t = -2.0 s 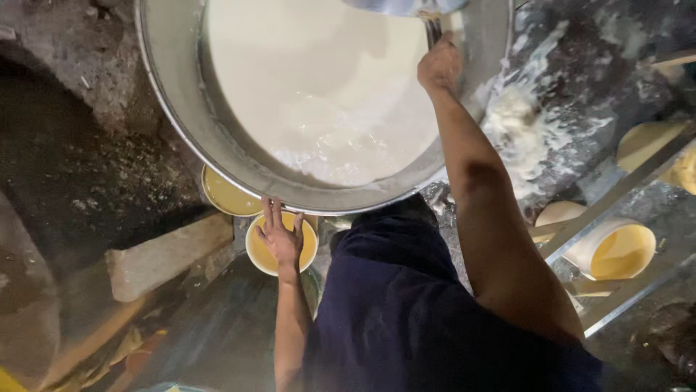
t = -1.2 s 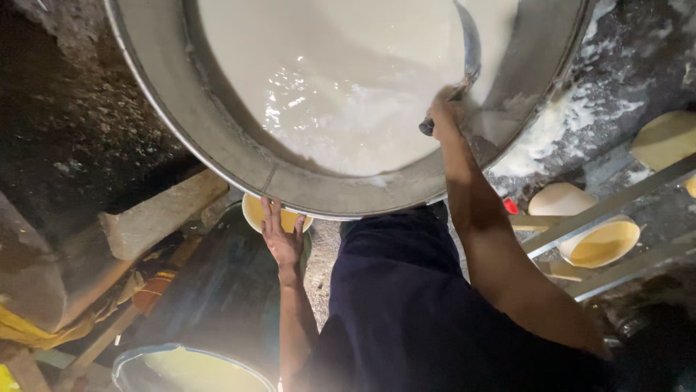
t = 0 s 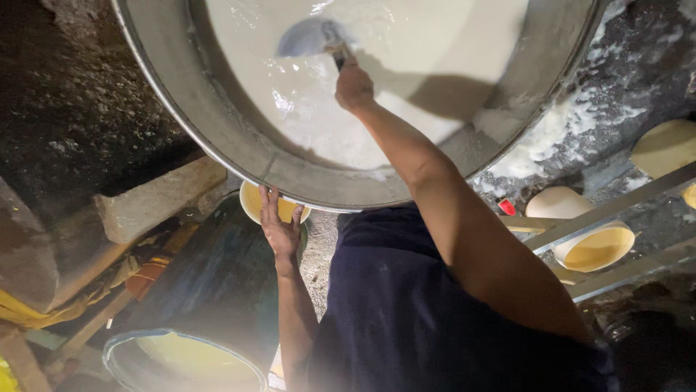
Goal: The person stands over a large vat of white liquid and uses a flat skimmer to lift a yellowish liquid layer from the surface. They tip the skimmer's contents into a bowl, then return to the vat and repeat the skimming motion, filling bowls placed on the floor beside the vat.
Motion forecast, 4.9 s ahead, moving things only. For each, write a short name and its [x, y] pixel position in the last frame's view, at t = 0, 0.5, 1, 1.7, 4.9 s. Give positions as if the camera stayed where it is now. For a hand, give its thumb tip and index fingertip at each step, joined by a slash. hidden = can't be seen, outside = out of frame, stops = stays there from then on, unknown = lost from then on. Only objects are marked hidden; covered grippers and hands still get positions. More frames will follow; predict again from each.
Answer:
wide shallow metal ladle with short handle: [315, 39] [289, 92] [330, 111] [421, 132] [342, 47]
left hand: [304, 204]/[275, 187] [303, 201]/[273, 181] [302, 194]/[273, 173] [306, 186]/[278, 164] [286, 202]/[259, 195]
right hand: [341, 75]/[350, 58] [324, 103]/[326, 98] [371, 140]/[374, 124] [466, 160]/[469, 145] [322, 22]/[324, 9]

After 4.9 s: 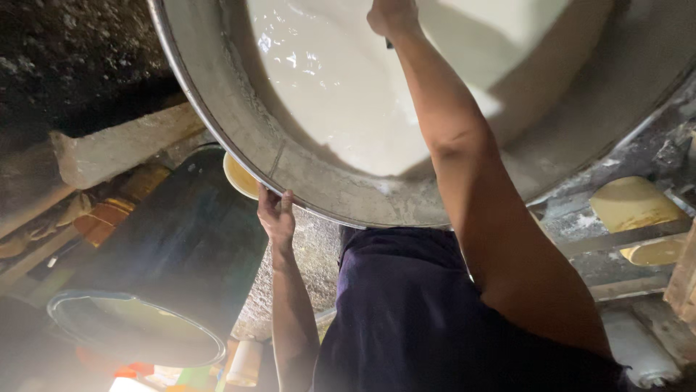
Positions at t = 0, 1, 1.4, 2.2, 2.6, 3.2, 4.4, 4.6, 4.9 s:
wide shallow metal ladle with short handle: [389, 42] [461, 66] [502, 84] outside hidden hidden [466, 69] [490, 88] [516, 74]
left hand: [289, 192]/[260, 177] [287, 172]/[254, 151] [290, 163]/[257, 143] [287, 176]/[258, 156] [286, 191]/[265, 176] [284, 196]/[261, 181] [286, 167]/[252, 144] [288, 163]/[253, 139] [295, 163]/[256, 140]
right hand: [376, 8]/outside [472, 111]/[485, 96] [526, 123]/[543, 105] outside unknown

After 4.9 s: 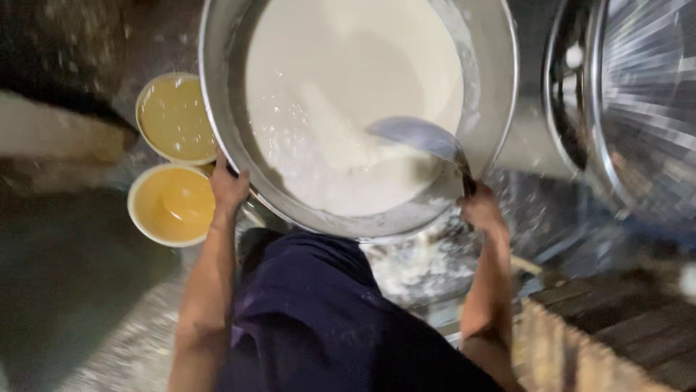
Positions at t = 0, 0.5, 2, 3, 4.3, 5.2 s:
wide shallow metal ladle with short handle: [420, 139] outside outside [217, 113] [349, 73] [512, 89]
left hand: [248, 168]/[219, 137] [222, 189]/[192, 176] outside [45, 360]/[16, 377] [209, 166]/[167, 150] [221, 149]/[181, 135]
right hand: [455, 197]/[461, 188] [364, 89]/[369, 77] [54, 344]/[59, 336] [287, 183]/[292, 185] [332, 119]/[336, 118] [451, 132]/[460, 132]

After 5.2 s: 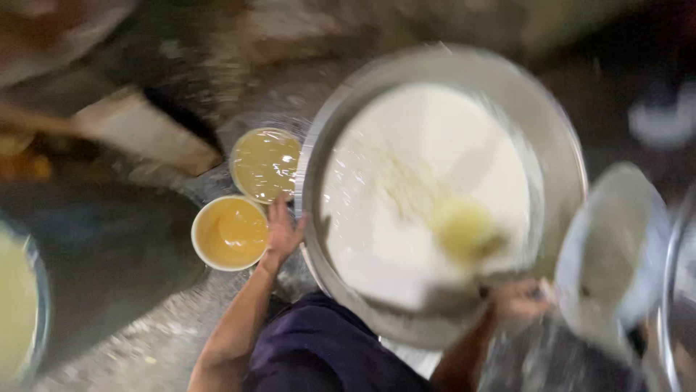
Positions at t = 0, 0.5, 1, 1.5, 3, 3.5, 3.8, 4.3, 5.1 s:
wide shallow metal ladle with short handle: [611, 259] [280, 61] outside [35, 288] [402, 169] [425, 165] [413, 167] [434, 192] [584, 286]
left hand: [304, 212]/[277, 190] [115, 286]/[80, 290] [28, 353]/outside [40, 368]/[17, 380] [230, 232]/[216, 218] [285, 201]/[256, 175] [277, 201]/[244, 179] [284, 197]/[251, 174] [254, 215]/[236, 193]
right hand: [529, 274]/[540, 278] [282, 178]/[285, 172] outside [91, 297]/[98, 292] [391, 235]/[393, 237] [392, 205]/[394, 207] [385, 203]/[387, 204] [403, 223]/[407, 223] [501, 275]/[510, 281]

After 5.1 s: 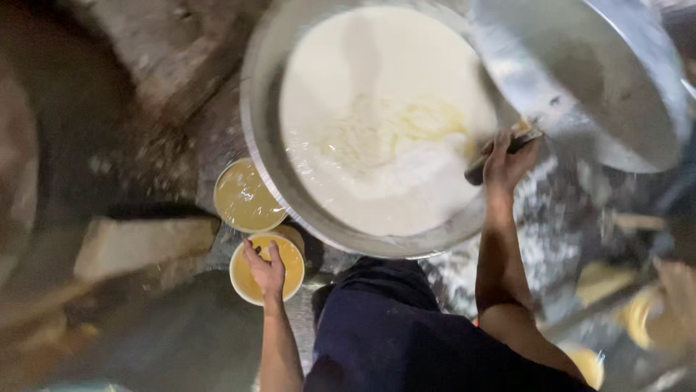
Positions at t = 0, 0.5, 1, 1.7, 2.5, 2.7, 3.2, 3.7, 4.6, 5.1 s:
wide shallow metal ladle with short handle: [582, 76] [22, 256] outside outside [261, 171] [318, 126] [370, 97] [365, 115] [517, 101] [351, 76]
left hand: [273, 242]/[245, 236] outside outside outside unknown
right hand: [505, 127]/[516, 125] [170, 308]/[168, 304] [112, 383]/[104, 377] outside [336, 216]/[344, 216] [372, 184]/[379, 186] [379, 158]/[381, 155] [374, 164]/[376, 163] [494, 149]/[508, 144] [393, 134]/[407, 113]

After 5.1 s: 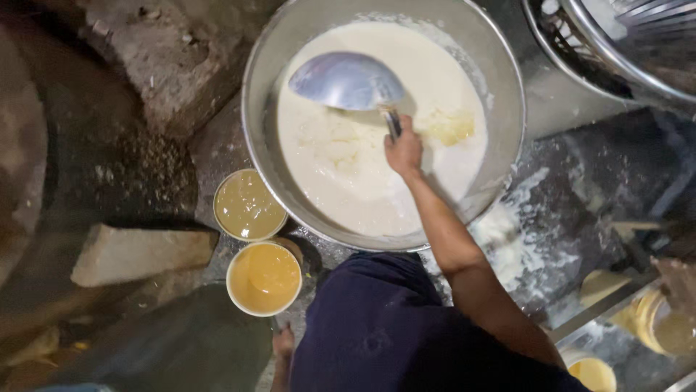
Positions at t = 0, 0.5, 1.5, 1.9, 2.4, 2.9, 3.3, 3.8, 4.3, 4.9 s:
wide shallow metal ladle with short handle: [348, 83] [330, 137] [459, 175] [482, 150] [489, 108] [479, 144] [465, 153] [432, 146] [386, 133] [332, 151]
left hand: [287, 307]/[285, 320] [298, 299]/[300, 306] [302, 216]/[289, 206] [301, 218]/[288, 211] [296, 217]/[281, 210] [291, 221]/[279, 213] [290, 219]/[278, 213] [289, 218]/[277, 212] stops
right hand: [388, 135]/[401, 116] [371, 165]/[376, 149] [499, 203]/[509, 184] [535, 172]/[537, 159] [474, 126]/[495, 117] [458, 165]/[465, 170] [445, 180]/[448, 185] [416, 172]/[428, 183] [381, 159]/[400, 158] [352, 167]/[353, 162]

